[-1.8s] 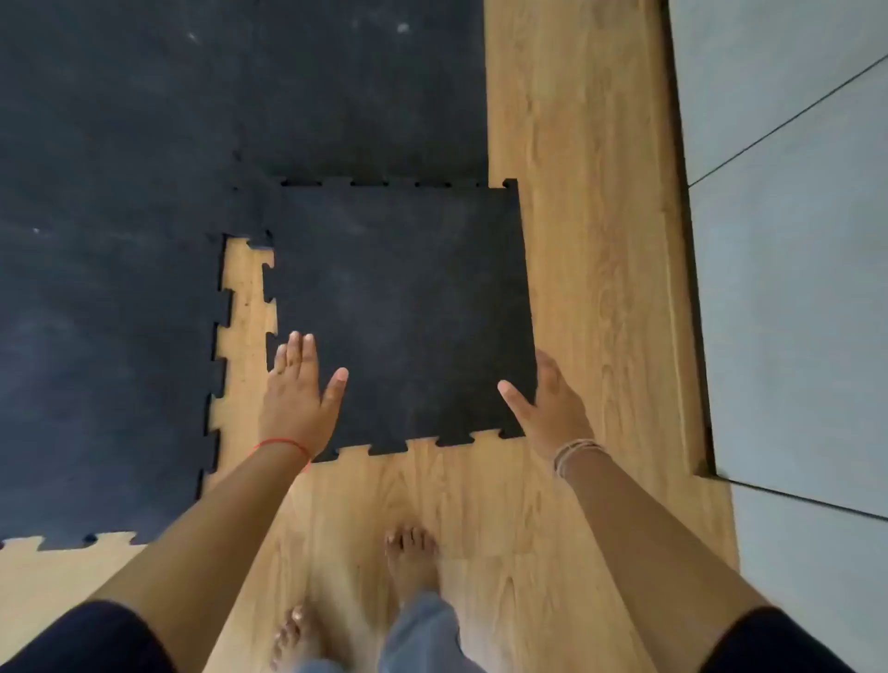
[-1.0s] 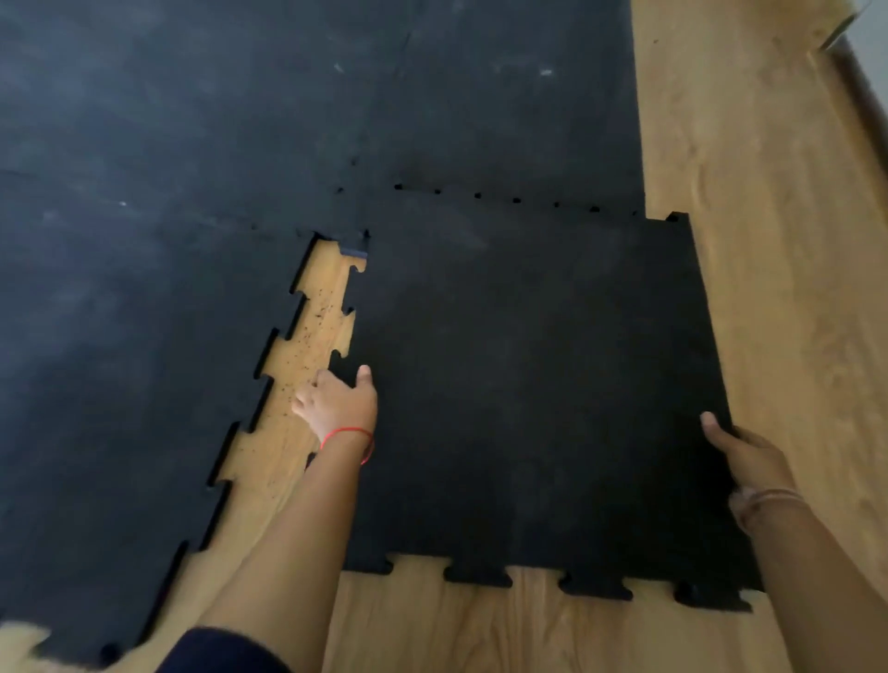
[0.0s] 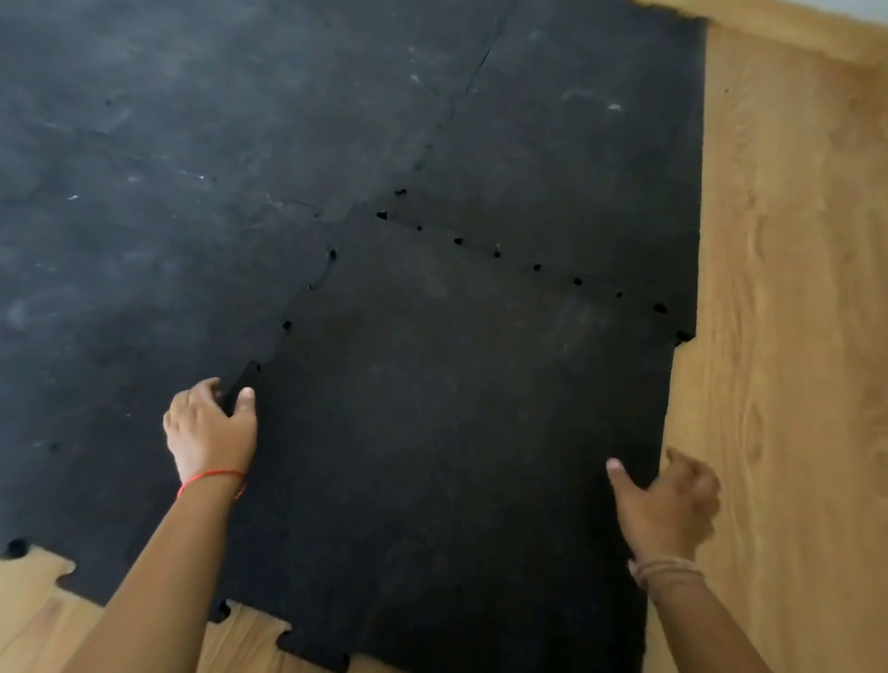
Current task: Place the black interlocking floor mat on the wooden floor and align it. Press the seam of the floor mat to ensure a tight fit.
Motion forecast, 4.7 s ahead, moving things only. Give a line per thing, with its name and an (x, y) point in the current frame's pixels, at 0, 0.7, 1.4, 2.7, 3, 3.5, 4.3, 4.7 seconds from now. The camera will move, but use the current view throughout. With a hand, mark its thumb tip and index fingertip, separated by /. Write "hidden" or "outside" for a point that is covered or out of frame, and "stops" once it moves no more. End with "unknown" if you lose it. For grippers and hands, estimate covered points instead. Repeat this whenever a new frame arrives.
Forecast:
black interlocking floor mat tile: (451, 444) (463, 447) (420, 483) (394, 477) (401, 469) (414, 464) (429, 422) (429, 422)
left hand: (244, 394)/(216, 390) (314, 404)/(247, 394) (220, 577)/(180, 628) (208, 573)/(162, 552) (225, 561)/(191, 525) (211, 594)/(195, 563) (239, 523)/(223, 504) (275, 463)/(250, 444)
right hand: (612, 461)/(666, 454) (445, 322)/(480, 262) (241, 424)/(283, 373) (253, 501)/(252, 428) (261, 526)/(236, 440) (272, 616)/(192, 530) (304, 487)/(260, 396) (326, 428)/(306, 333)

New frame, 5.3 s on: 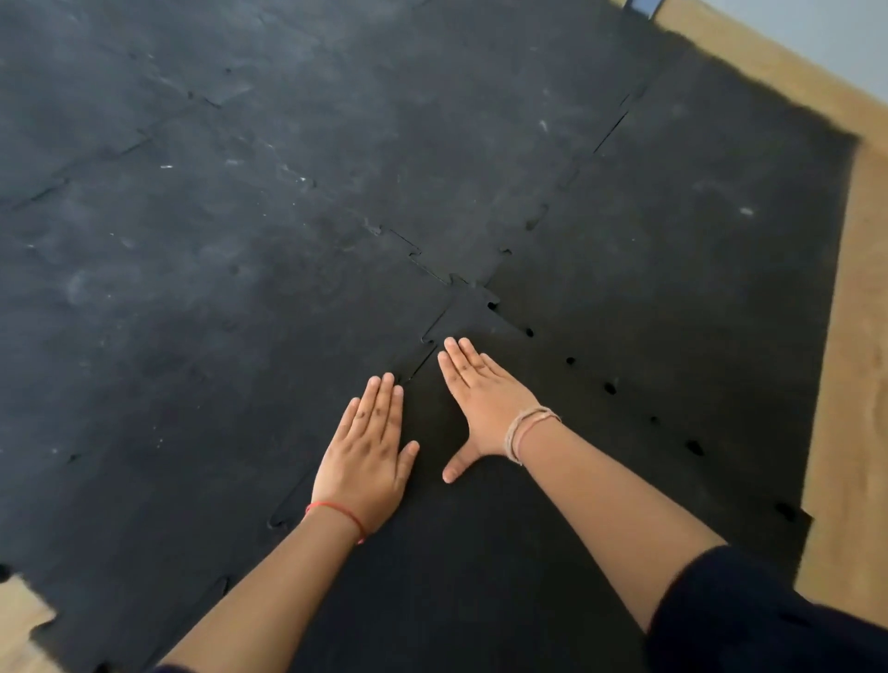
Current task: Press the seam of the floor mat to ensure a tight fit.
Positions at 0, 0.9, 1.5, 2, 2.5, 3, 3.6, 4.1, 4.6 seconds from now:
left hand: (416, 438)/(395, 380) (414, 451)/(392, 375) (422, 429)/(390, 393) (426, 434)/(396, 373) (407, 450)/(388, 408) (405, 440)/(384, 409) (369, 481)/(338, 433) (420, 420)/(393, 391) (483, 348)/(482, 299)
right hand: (439, 473)/(440, 344) (459, 338)/(506, 314) (454, 323)/(495, 268) (476, 268)/(484, 275) (501, 269)/(485, 278) (465, 303)/(484, 282) (399, 434)/(398, 360) (436, 359)/(464, 308) (483, 354)/(534, 324)

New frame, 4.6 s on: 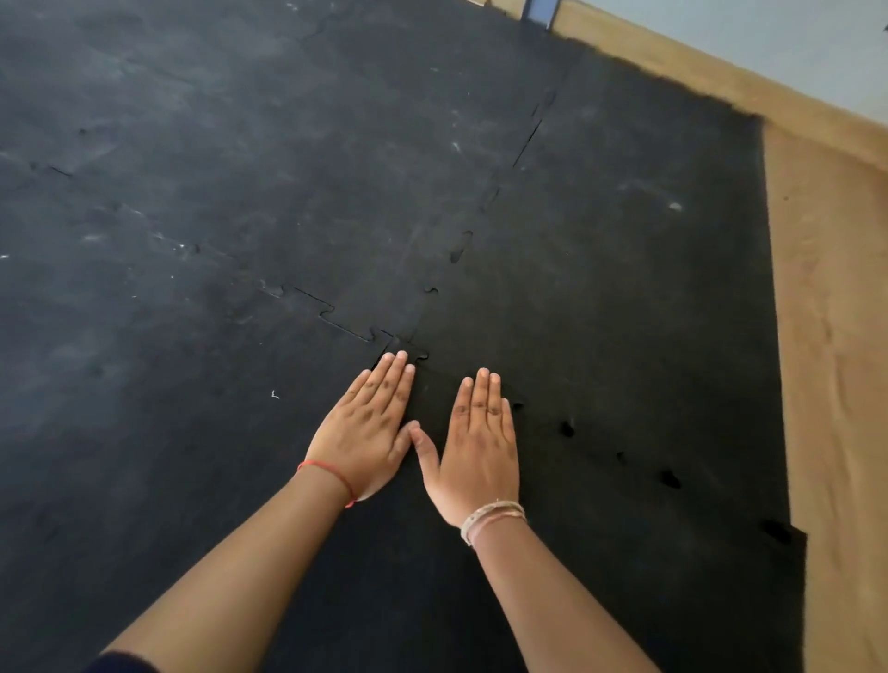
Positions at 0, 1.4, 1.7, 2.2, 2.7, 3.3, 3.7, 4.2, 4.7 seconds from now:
left hand: (417, 414)/(406, 356) (481, 460)/(467, 393) (481, 450)/(467, 388) (519, 488)/(499, 420) (528, 497)/(510, 433) (575, 496)/(568, 429) (528, 453)/(508, 390) (590, 491)/(574, 426) (602, 483)/(573, 423)
right hand: (415, 423)/(472, 372) (479, 513)/(541, 427) (490, 513)/(538, 428) (543, 543)/(578, 436) (580, 543)/(649, 472) (587, 562)/(614, 465) (561, 555)/(574, 431) (608, 573)/(685, 493) (638, 592)/(680, 490)

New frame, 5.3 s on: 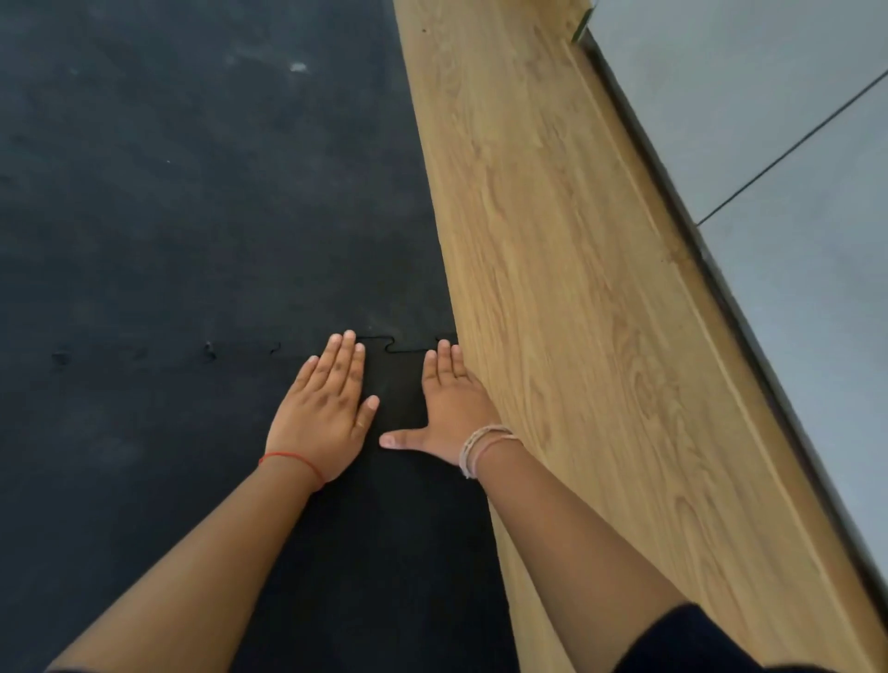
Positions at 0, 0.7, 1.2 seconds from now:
left hand: (377, 390)/(356, 337) (273, 404)/(237, 353) (278, 402)/(247, 354)
right hand: (375, 436)/(430, 344) (333, 492)/(337, 353) (375, 443)/(440, 344)

